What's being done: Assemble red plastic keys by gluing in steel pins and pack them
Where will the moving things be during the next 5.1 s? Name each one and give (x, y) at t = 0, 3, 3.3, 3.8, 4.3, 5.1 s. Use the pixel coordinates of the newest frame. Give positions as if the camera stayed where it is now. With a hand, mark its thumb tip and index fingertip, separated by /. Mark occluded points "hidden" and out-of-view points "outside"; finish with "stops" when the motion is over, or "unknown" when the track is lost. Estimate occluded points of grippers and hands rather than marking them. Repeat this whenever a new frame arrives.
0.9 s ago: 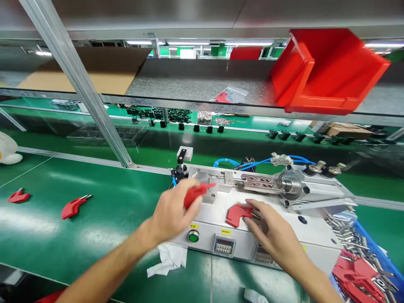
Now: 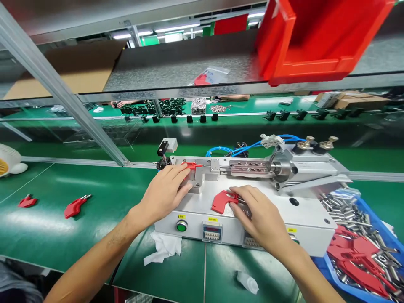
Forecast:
red plastic key: (191, 167) (178, 180) stops
red plastic key: hidden hidden hidden hidden (349, 263) outside
right hand: (232, 200)/(227, 192) outside/(320, 292) (394, 276)/(380, 267) (384, 266)/(383, 264) (350, 269)/(334, 254) outside

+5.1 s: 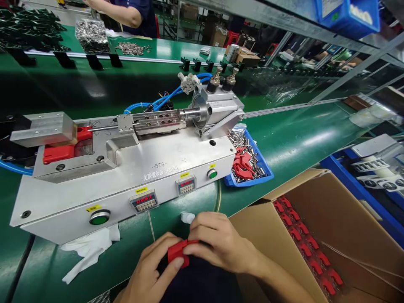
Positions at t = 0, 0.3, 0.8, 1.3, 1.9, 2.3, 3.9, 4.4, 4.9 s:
red plastic key: (179, 252) (158, 250) (133, 233) (135, 234) (133, 238) (132, 238) hidden hidden (143, 237)
white glue bottle: (187, 218) (187, 218) (184, 212) (180, 212) (181, 214) (181, 215) (184, 213) stops
left hand: (179, 256)/(184, 243) (154, 241)/(161, 247) (122, 231)/(132, 232) (121, 232)/(136, 226) (120, 234)/(129, 234) (119, 235)/(128, 235) unknown
right hand: (189, 253)/(194, 245) (191, 232)/(194, 233) (172, 215)/(169, 209) (165, 221)/(164, 208) (169, 215)/(170, 212) (170, 215)/(173, 213) (242, 173)/(237, 174) (235, 171)/(233, 174) (246, 162)/(244, 155)

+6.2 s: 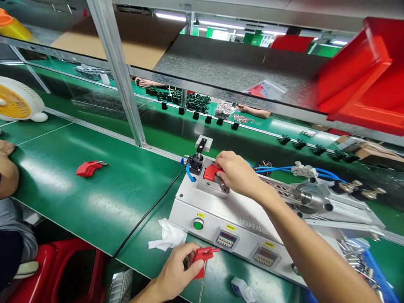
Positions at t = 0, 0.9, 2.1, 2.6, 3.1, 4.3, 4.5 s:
red plastic key: (211, 172) (246, 215) (246, 215) (246, 215) (246, 215) hidden hidden
red plastic key: (202, 258) (215, 170) (215, 172) (210, 176) stops
left hand: (202, 260)/(203, 261) (215, 166)/(215, 166) (212, 175)/(211, 181) (196, 227)/(202, 224) (198, 225)/(203, 226) unknown
right hand: (219, 168)/(216, 171) (261, 232)/(253, 212) (307, 259)/(304, 252) (298, 270)/(299, 269) (297, 267)/(301, 269) unknown

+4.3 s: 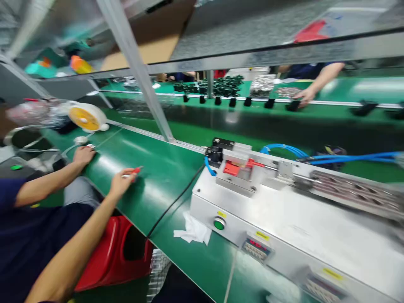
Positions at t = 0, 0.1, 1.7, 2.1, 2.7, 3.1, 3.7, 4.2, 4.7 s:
red plastic key: hidden hidden hidden outside (219, 283) (215, 277) stops

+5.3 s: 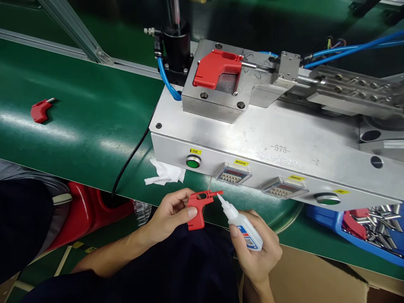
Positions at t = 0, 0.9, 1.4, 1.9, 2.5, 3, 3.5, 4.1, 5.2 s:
red plastic key: (214, 68) (214, 68) (214, 68) (214, 68) (214, 68) (224, 65) outside (286, 158) (263, 148)
red plastic key: (198, 207) hidden hidden (201, 203) (206, 197) (209, 195) (205, 194) (234, 54) (211, 84)
white glue bottle: (243, 227) (253, 223) stops
steel pin: hidden hidden hidden outside (266, 50) hidden hidden hidden hidden
right hand: (231, 217)/(231, 216) (253, 242)/(266, 217) outside/(402, 238) unknown

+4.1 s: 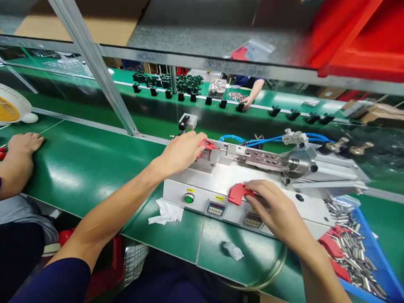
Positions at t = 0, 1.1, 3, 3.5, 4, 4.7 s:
red plastic key: (239, 194) (107, 165) stops
red plastic key: (206, 146) (198, 154) stops
red plastic key: hidden hidden (329, 259) (332, 255) (325, 285) (195, 236)
left hand: (202, 144)/(205, 144) (187, 199)/(196, 203) unknown
right hand: (248, 193)/(242, 190) (289, 232)/(284, 226) (335, 262)/(334, 255) (334, 256)/(331, 250) (303, 266)/(301, 253) (230, 253)/(238, 237)

